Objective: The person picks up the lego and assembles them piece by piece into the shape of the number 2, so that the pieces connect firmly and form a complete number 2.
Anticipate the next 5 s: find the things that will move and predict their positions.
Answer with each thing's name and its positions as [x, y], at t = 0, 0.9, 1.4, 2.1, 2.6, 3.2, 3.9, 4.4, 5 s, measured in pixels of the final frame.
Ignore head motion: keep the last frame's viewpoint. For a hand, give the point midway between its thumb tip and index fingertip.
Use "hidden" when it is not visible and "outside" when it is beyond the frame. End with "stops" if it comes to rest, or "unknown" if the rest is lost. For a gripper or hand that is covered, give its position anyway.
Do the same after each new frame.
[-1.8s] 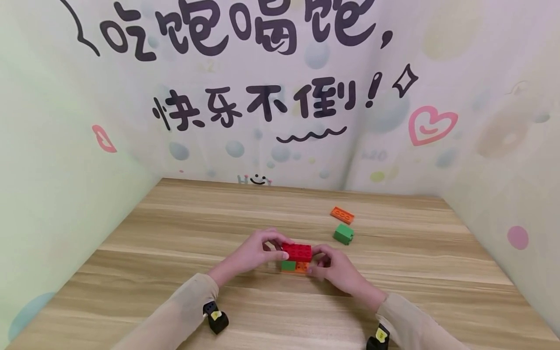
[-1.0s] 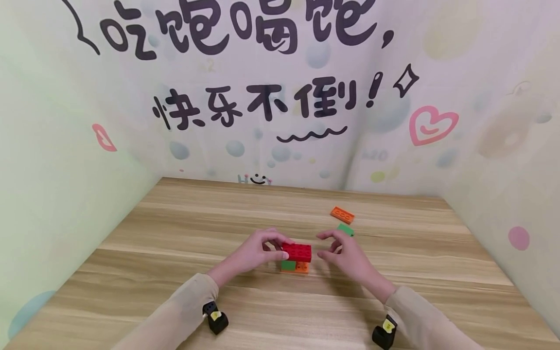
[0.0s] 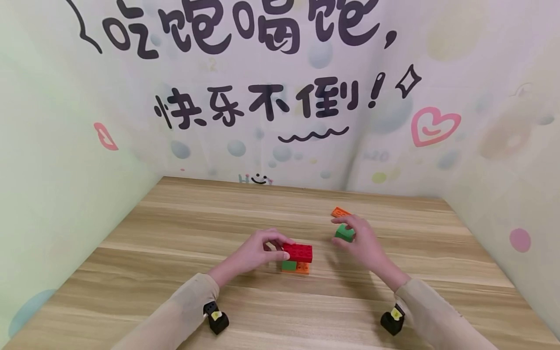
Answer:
green square lego brick: [345, 233] [345, 233] [345, 233] [344, 234] [345, 231] [342, 225] [337, 217] [332, 215] [326, 215]
right hand: [331, 231] [342, 231] [342, 232] [341, 233] [343, 229] [341, 224] [336, 216] [331, 212] [324, 212]

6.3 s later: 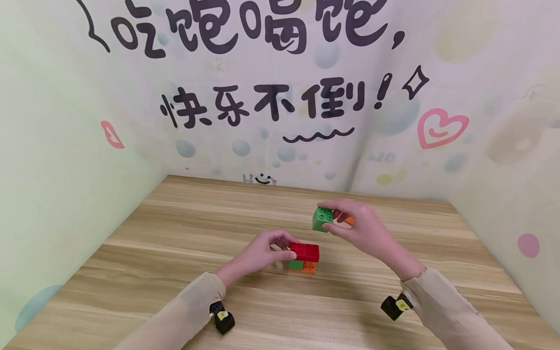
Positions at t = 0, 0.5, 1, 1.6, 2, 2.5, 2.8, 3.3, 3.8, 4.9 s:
green square lego brick: [323, 220] [319, 225] [316, 230] [315, 239] [314, 243] stops
right hand: [319, 217] [315, 223] [312, 228] [311, 236] stops

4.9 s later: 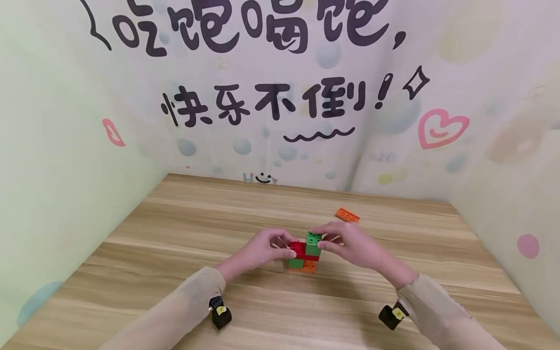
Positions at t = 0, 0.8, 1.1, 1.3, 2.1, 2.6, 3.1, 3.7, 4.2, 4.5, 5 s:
right hand: [312, 239] [332, 197] [332, 196] [335, 199] [347, 217] [352, 211] [353, 206] [343, 210] [336, 210] stops

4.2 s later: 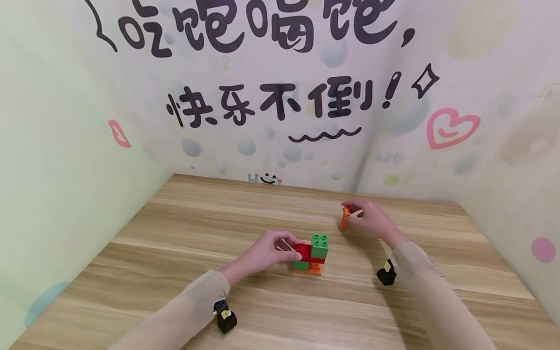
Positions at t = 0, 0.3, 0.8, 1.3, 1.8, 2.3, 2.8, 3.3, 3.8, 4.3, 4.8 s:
flat orange lego plate: [346, 217] [344, 213] [347, 211] [347, 206] [348, 202] [343, 200] [335, 201] [327, 208] [321, 216] [318, 224] [317, 229]
right hand: [342, 212] [339, 213] [340, 210] [343, 206] [347, 204] [343, 202] [335, 203] [329, 210] [323, 217] [320, 226] [319, 231]

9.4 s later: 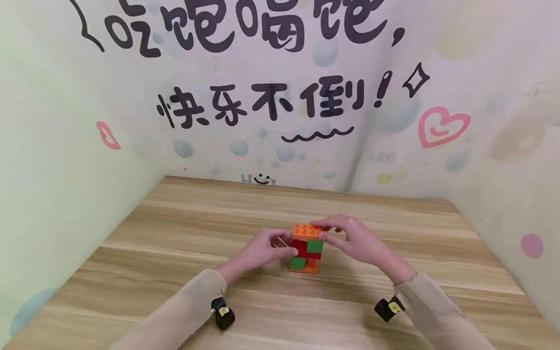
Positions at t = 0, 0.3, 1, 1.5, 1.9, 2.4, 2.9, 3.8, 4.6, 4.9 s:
red, green and orange lego assembly: [305, 258] [306, 254] [305, 250] stops
green square lego brick: [315, 246] [314, 239] [314, 232] [314, 229] [314, 226] [314, 225] [313, 225] [313, 230] stops
flat orange lego plate: [308, 231] [308, 225] [308, 218] [309, 216] [309, 214] [309, 213] [308, 215] [307, 222] stops

